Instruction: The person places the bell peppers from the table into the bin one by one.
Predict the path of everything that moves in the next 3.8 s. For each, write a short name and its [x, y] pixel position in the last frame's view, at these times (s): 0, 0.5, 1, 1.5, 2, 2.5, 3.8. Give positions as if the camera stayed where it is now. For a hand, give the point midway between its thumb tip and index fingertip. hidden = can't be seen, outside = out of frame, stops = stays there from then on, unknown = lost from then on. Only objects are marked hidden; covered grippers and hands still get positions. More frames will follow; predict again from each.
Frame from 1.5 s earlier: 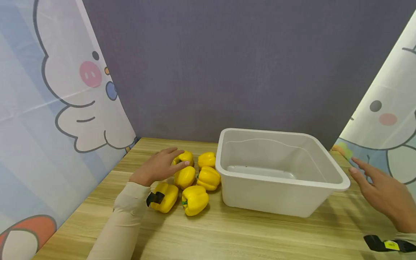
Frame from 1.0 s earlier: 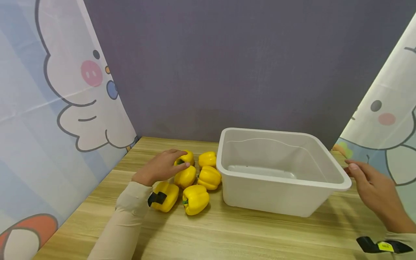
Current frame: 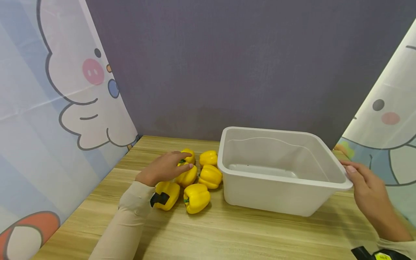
left hand: [190, 163] [193, 167] [184, 169] [177, 178] [171, 183] [166, 190] [166, 193]

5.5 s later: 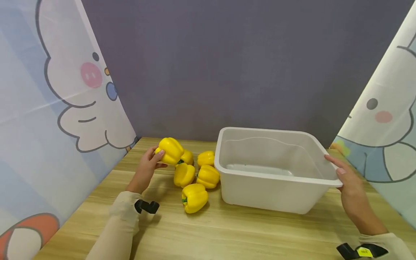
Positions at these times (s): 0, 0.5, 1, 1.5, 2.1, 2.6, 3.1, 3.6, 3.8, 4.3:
yellow bell pepper: [170, 151] [178, 145] [187, 145] [189, 144] [191, 140] [191, 140] [195, 140] [194, 139] [194, 138] [198, 133]
left hand: [161, 150] [170, 143] [180, 142] [182, 143] [182, 142] [182, 141] [186, 141] [185, 140] [184, 138] [189, 132]

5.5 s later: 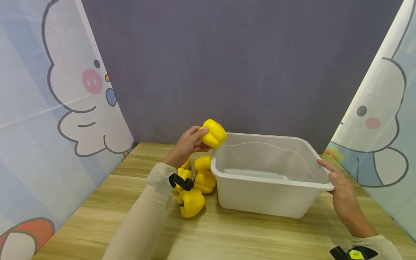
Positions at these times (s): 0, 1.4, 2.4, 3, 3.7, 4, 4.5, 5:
yellow bell pepper: [213, 134] [227, 137] [241, 136] [247, 136] [259, 140] [264, 142] [265, 150] [272, 155]
left hand: [206, 130] [224, 133] [240, 130] [249, 129] [263, 135] [268, 137] [271, 145] [280, 151]

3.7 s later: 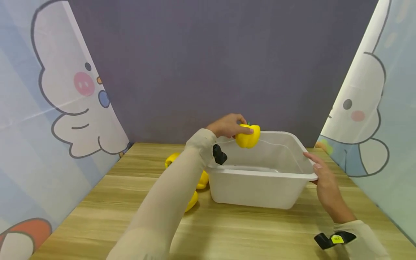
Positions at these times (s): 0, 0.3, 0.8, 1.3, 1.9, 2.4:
yellow bell pepper: [248, 136] [252, 138] [254, 145] [261, 150] [263, 154] [267, 155]
left hand: [251, 130] [256, 132] [260, 140] [268, 145] [270, 150] [275, 151]

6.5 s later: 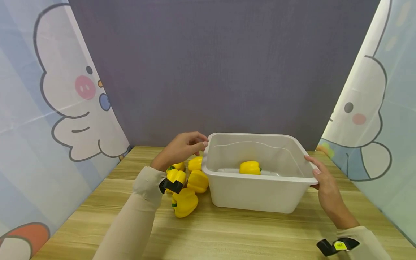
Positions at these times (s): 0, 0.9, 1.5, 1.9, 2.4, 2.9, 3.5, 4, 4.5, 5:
left hand: [207, 144] [194, 159] [185, 161] [182, 164] [175, 168] [174, 175] [174, 177] stops

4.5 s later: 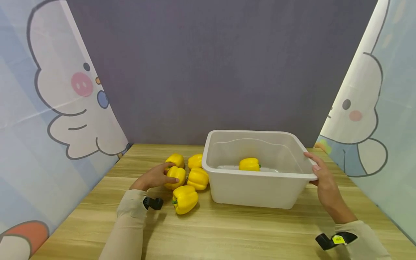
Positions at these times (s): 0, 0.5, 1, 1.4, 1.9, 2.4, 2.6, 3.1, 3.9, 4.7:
yellow bell pepper: [175, 178] [176, 177] [176, 177] [176, 176] [176, 176] [175, 176] [174, 176] [174, 175] [173, 171] [174, 168]
left hand: [174, 175] [175, 177] [175, 177] [175, 179] [174, 179] [173, 178] [172, 177] [172, 175] [171, 169] [171, 167]

